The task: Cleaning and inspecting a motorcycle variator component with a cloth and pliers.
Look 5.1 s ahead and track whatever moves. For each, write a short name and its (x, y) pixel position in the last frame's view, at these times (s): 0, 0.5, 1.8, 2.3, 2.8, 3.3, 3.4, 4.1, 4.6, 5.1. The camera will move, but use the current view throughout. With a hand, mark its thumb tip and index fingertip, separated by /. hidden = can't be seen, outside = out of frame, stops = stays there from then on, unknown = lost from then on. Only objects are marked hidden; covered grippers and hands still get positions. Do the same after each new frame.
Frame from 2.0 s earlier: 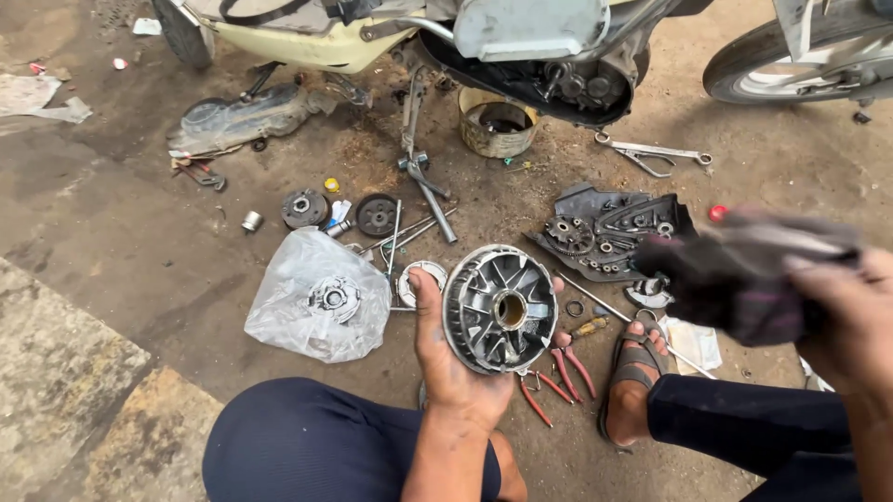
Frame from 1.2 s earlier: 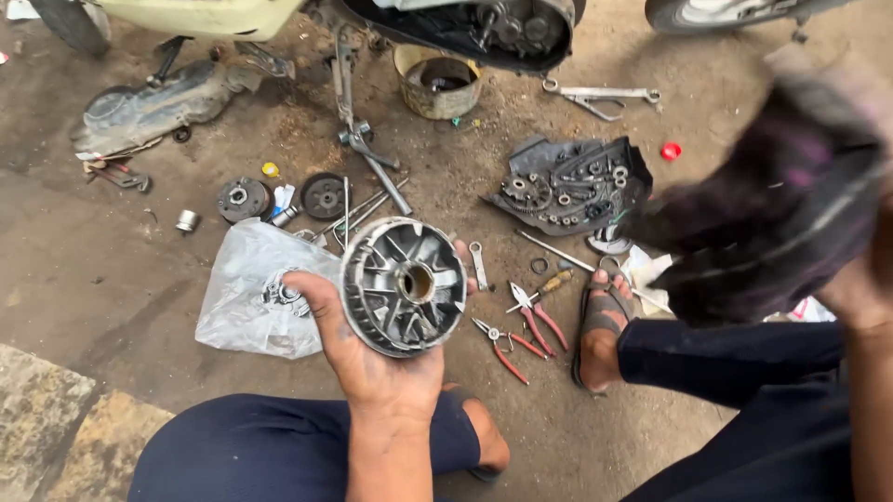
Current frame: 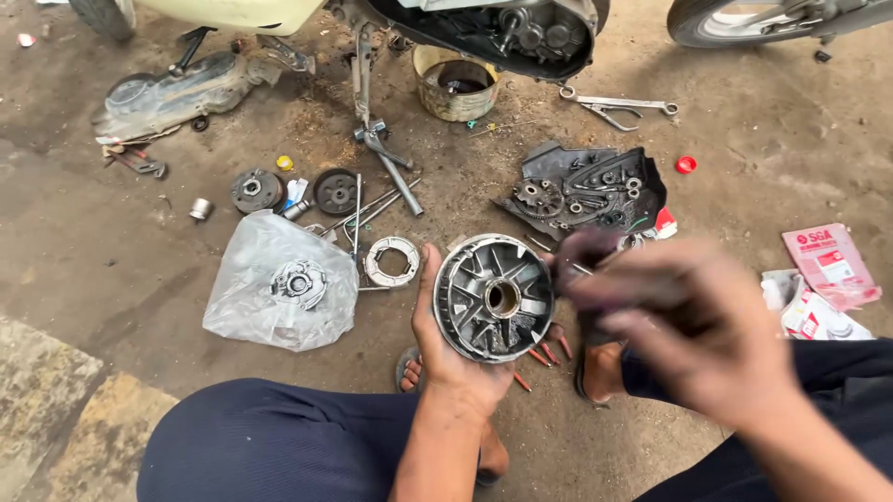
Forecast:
round metal variator pulley: (495, 297) (503, 297) (401, 273) (489, 256) (461, 275) (479, 274) (497, 283) (485, 265) (470, 264) (440, 256)
dark striped cloth: (600, 279) (532, 332) (454, 275) (582, 312) (763, 302) (563, 342) (544, 344) (522, 334) (511, 327) (563, 348)
yellow-handled screwdriver: hidden hidden (585, 294) hidden hidden hidden hidden (609, 374) (591, 376) (649, 412)
left hand: (420, 249)/(509, 245) (436, 266)/(515, 263) (322, 243)/(398, 213) (424, 198)/(506, 165) (370, 181)/(499, 204) (413, 264)/(457, 189) (456, 286)/(474, 199) (416, 227)/(505, 208) (408, 231)/(462, 201) (354, 217)/(447, 178)
right hand: (626, 313)/(631, 263) (554, 328)/(544, 283) (613, 317)/(595, 278) (613, 384)/(594, 357) (733, 384)/(702, 286) (612, 429)/(597, 384) (602, 424)/(587, 385) (634, 421)/(583, 362) (625, 426)/(565, 371) (620, 441)/(600, 393)

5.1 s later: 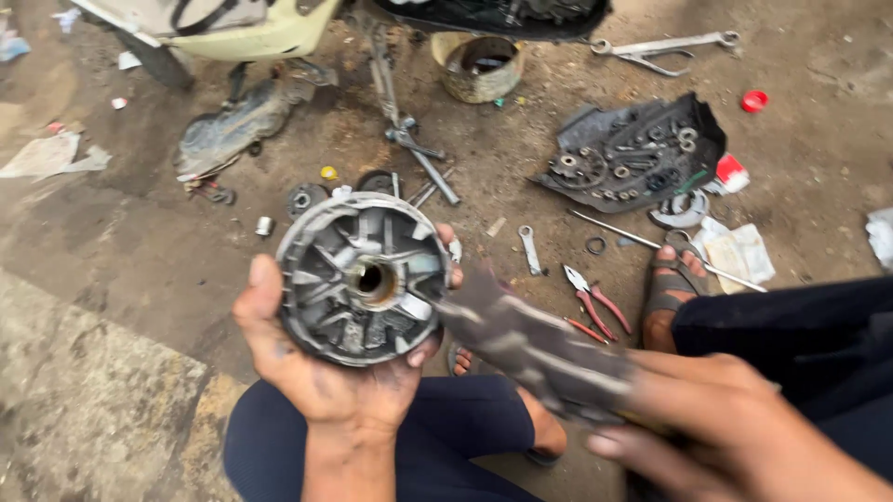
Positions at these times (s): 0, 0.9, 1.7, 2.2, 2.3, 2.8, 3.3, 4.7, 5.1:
round metal variator pulley: (364, 279) (398, 335) (404, 308) (386, 292) (398, 289) (419, 303) (432, 305) (436, 298) (397, 304)
dark striped cloth: (537, 349) (560, 386) (540, 364) (561, 344) (547, 342) (549, 355) (545, 361) (538, 364) (530, 348)
left hand: (258, 260)/(368, 201) (279, 351)/(391, 249) (307, 314)/(415, 245) (330, 284)/(396, 253) (336, 271)/(398, 246) (372, 300)/(399, 271) (408, 349)/(419, 283) (422, 325)/(413, 281) (355, 295)/(403, 273)
right hand: (603, 446)/(577, 394) (623, 429)/(573, 401) (603, 406)/(551, 369) (645, 418)/(598, 383) (631, 418)/(586, 379) (639, 426)/(607, 396) (624, 422)/(592, 389) (646, 424)/(604, 399) (632, 415)/(595, 379)

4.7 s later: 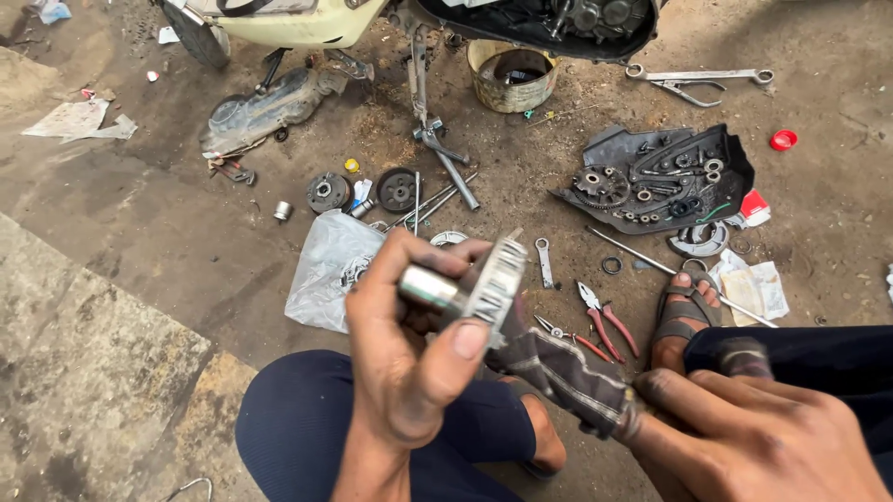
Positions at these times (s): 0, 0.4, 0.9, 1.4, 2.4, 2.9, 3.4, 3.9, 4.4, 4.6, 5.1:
round metal variator pulley: (488, 290) (445, 292) (382, 266) (425, 301) (451, 308) (430, 297) (474, 311) (426, 297) (441, 309) (436, 307) (434, 315)
dark striped cloth: (561, 372) (552, 357) hidden hidden (567, 371) (562, 363) (575, 367) (587, 376) (569, 367) (593, 385) (588, 377)
left hand: (480, 313)/(461, 271) (412, 276)/(449, 263) (251, 252)/(390, 187) (319, 270)/(472, 238) (384, 261)/(480, 252) (345, 255)/(449, 241) (419, 281)/(512, 280) (327, 267)/(446, 236) (357, 269)/(480, 248) (341, 265)/(475, 244) (348, 280)/(482, 253)
right hand: (666, 446)/(626, 416) (650, 436)/(615, 395) unknown

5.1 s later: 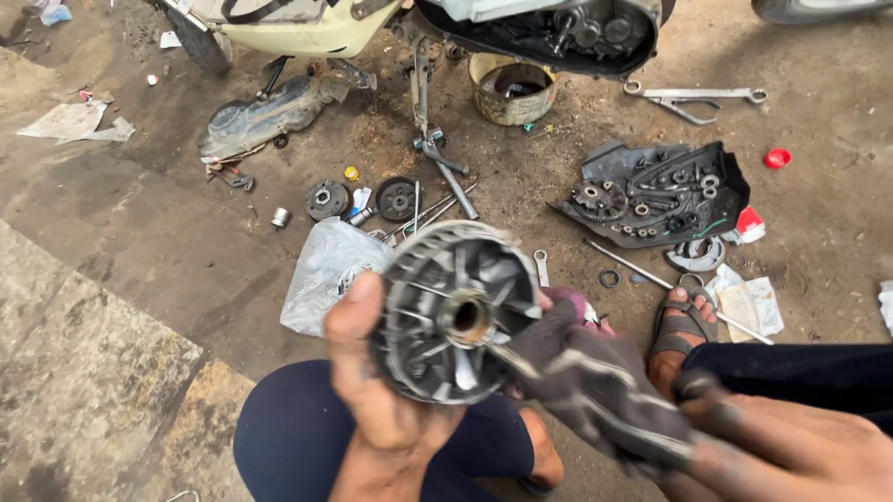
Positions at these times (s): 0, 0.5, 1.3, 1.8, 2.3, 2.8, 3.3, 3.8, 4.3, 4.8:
round metal variator pulley: (455, 312) (436, 305) (411, 303) (421, 299) (443, 308) (503, 336) stops
dark striped cloth: (593, 383) (629, 334) (615, 353) (621, 350) (628, 348) (589, 382) (589, 375) stops
yellow-handled screwdriver: hidden (710, 410) (735, 404) hidden hidden hidden hidden hidden hidden hidden
left hand: (373, 273)/(502, 253) (353, 299)/(454, 224) (329, 305)/(436, 213) (345, 276)/(452, 214) (356, 254)/(497, 234) (470, 270)/(542, 306) (465, 261)/(542, 295) (455, 260)/(541, 302) (472, 264)/(542, 304) (471, 263)/(541, 303)
right hand: (683, 464)/(674, 420) (689, 437)/(674, 372) (704, 425)/(687, 364) unknown

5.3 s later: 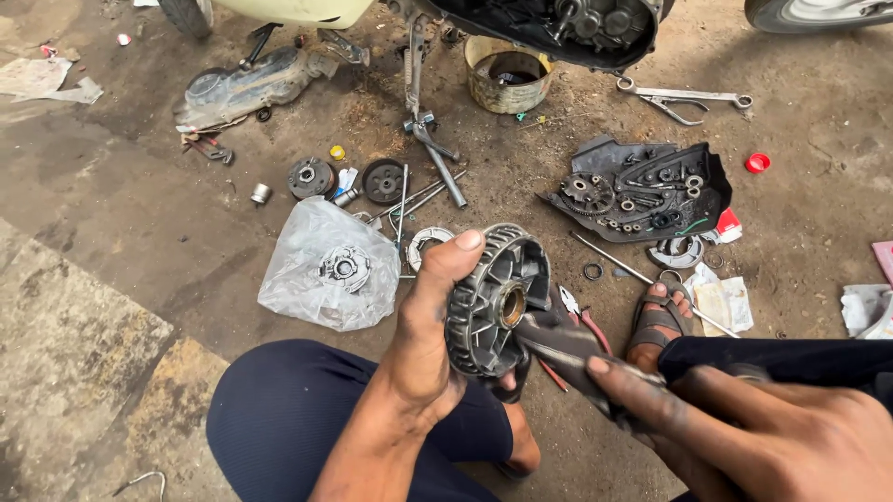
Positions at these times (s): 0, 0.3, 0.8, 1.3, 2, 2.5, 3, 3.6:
round metal variator pulley: (498, 300) (499, 303) (483, 288) (475, 282) (488, 320) (491, 317) (497, 315) (440, 288)
dark striped cloth: (572, 354) (574, 352) (586, 372) (631, 372) (596, 369) (577, 365) (586, 359) (663, 362)
yellow-handled screwdriver: hidden hidden hidden hidden hidden hidden (671, 420) (815, 389)
left hand: (460, 236)/(528, 276) (475, 243)/(540, 289) (460, 239)/(501, 274) (414, 253)/(518, 223) (398, 229)/(542, 268) (449, 242)/(548, 273) (439, 233)/(545, 265) (343, 227)/(488, 218)
right hand: (663, 436)/(609, 377) (664, 439)/(609, 378) (678, 443)/(639, 370) (730, 436)/(681, 363) (713, 451)/(658, 401) (675, 458)/(615, 422) (681, 477)/(616, 419) (762, 416)/(733, 331)

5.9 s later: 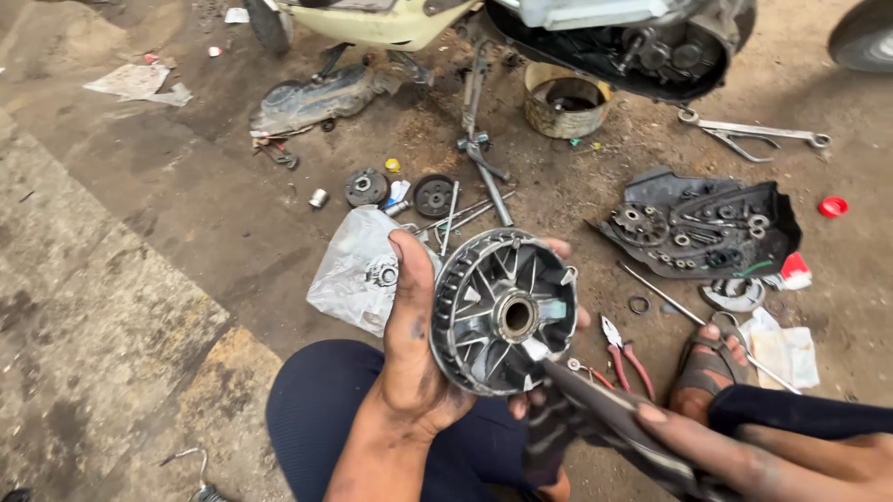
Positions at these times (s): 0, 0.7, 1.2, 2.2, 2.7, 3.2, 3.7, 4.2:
round metal variator pulley: (504, 312) (532, 331) (537, 330) (531, 322) (537, 327) (548, 325) (508, 302) (500, 304)
dark striped cloth: hidden (618, 426) (638, 427) (586, 412) (629, 436) (634, 427) (602, 385) (598, 397)
left hand: (388, 234)/(561, 253) (477, 243)/(597, 286) (429, 257)/(590, 268) (488, 269)/(582, 255) (476, 260)/(601, 272) (485, 247)/(608, 277) (420, 241)/(571, 248) (418, 252)/(554, 244)

